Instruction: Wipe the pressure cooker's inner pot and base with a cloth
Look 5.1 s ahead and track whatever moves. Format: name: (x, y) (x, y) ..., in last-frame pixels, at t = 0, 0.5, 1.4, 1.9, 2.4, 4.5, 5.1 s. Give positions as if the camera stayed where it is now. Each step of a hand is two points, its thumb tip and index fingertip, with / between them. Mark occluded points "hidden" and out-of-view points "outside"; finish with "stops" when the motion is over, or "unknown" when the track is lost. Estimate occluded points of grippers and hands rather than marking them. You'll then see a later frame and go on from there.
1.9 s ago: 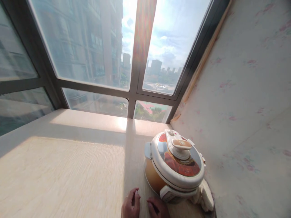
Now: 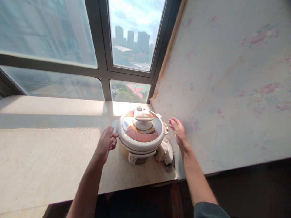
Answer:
white and gold pressure cooker: (140, 135) (140, 135) (141, 135) (141, 136) (140, 136) (53, 144) (45, 145)
left hand: (113, 127)/(114, 128) (111, 124)/(112, 127) (113, 122)/(113, 127) (117, 120)/(118, 124) (115, 120)/(116, 125) outside outside
right hand: (171, 120)/(171, 119) (158, 114)/(156, 117) (162, 122)/(160, 128) stops

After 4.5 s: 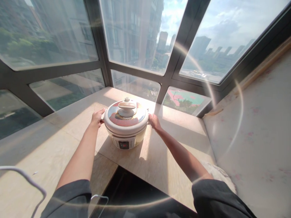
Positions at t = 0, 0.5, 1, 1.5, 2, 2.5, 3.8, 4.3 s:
left hand: (107, 109)/(105, 111) (106, 109)/(105, 110) (100, 105)/(97, 102) (173, 159)/(177, 161) (165, 164)/(167, 166) stops

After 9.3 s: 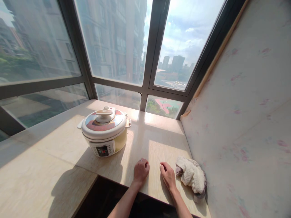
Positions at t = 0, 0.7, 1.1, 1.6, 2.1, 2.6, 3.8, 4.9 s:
left hand: (145, 164)/(148, 166) (145, 165)/(148, 166) (144, 167)/(147, 168) (145, 170)/(148, 172) (145, 173)/(149, 173) (144, 173)/(149, 172) (109, 154)/(113, 153) (81, 123)/(82, 121)
right hand: (162, 166)/(159, 164) (162, 166)/(160, 164) (162, 166)/(160, 165) (162, 167)/(160, 166) (161, 167)/(160, 166) (160, 165)/(159, 166) (160, 160)/(160, 159) (132, 133)/(126, 121)

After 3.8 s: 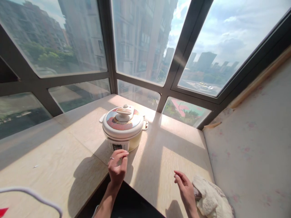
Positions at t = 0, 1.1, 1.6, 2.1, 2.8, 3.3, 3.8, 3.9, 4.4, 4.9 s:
white and gold pressure cooker: (123, 128) (123, 128) (122, 128) (122, 128) (122, 127) (124, 133) (144, 142) (146, 144) (158, 149) (158, 151)
left hand: (124, 155)/(128, 156) (103, 117)/(103, 114) (107, 115)/(108, 114) (106, 115)/(107, 115) unknown
right hand: (175, 174)/(174, 172) (147, 135)/(142, 122) (146, 128)/(143, 121) (145, 127)/(144, 122) (146, 127)/(144, 123) (150, 131)/(148, 130) (172, 145)/(167, 139) (175, 146)/(170, 140) (189, 156)/(183, 149) (185, 159)/(182, 149)

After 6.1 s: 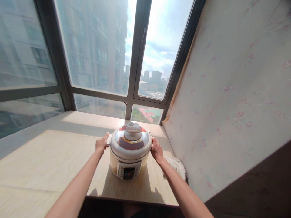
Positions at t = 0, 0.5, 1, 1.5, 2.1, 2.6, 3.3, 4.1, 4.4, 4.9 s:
right hand: (152, 144)/(149, 141) (152, 144)/(149, 141) (152, 144)/(149, 141) (152, 145)/(149, 141) (153, 147)/(149, 139) (154, 148)/(150, 139) (153, 148)/(149, 141) (122, 138)/(121, 130) (122, 132)/(125, 130) (124, 130)/(127, 130)

